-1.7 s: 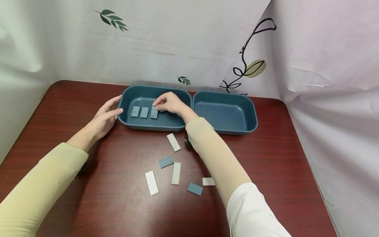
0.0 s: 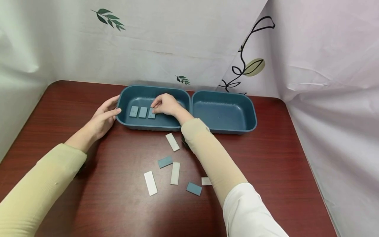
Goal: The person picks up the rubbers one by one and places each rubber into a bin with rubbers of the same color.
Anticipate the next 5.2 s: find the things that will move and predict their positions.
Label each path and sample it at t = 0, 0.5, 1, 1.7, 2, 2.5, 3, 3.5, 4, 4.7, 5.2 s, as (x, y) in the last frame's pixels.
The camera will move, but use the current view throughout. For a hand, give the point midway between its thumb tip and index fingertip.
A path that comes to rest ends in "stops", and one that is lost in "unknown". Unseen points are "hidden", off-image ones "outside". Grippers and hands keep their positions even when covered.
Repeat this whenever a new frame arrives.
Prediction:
right hand: (147, 109) (147, 109) (147, 107) (155, 108) (161, 116) (172, 136) (179, 155) (184, 169) (188, 183) (189, 191) (191, 193)

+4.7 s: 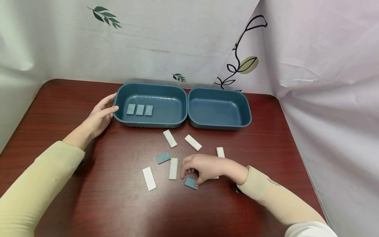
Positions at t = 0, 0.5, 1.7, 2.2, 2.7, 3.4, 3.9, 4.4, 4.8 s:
blue rectangular rubber: (192, 183) (191, 183) (187, 170) (182, 158) (176, 145) (168, 127) (165, 115) (162, 108) (160, 109)
right hand: (186, 186) (188, 187) (183, 171) (177, 157) (171, 143) (163, 123) (162, 110) (158, 103) (155, 103)

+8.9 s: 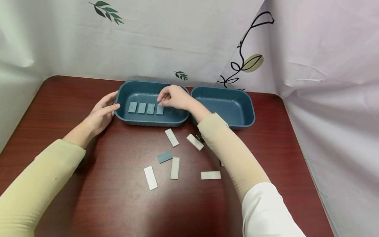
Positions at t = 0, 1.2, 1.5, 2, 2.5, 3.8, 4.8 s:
right hand: (155, 103) (158, 130) (160, 138) (161, 147) (162, 152) (163, 158) (164, 159)

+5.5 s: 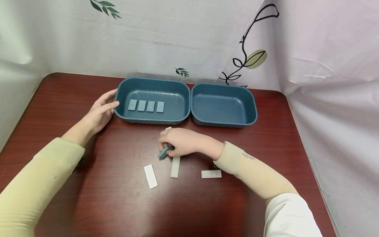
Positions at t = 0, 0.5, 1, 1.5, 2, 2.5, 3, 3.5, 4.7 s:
blue rectangular rubber: (164, 152) (165, 141) (167, 122) (170, 107) stops
right hand: (162, 153) (162, 141) (163, 122) (166, 105) (166, 101) (165, 100) (165, 100) (164, 100) (165, 104)

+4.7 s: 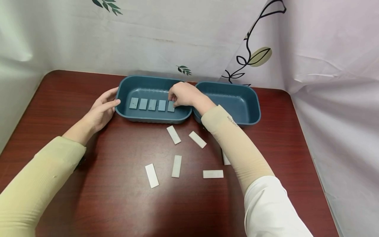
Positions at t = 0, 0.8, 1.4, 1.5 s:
right hand: (167, 103) (167, 103) (167, 95) (170, 93)

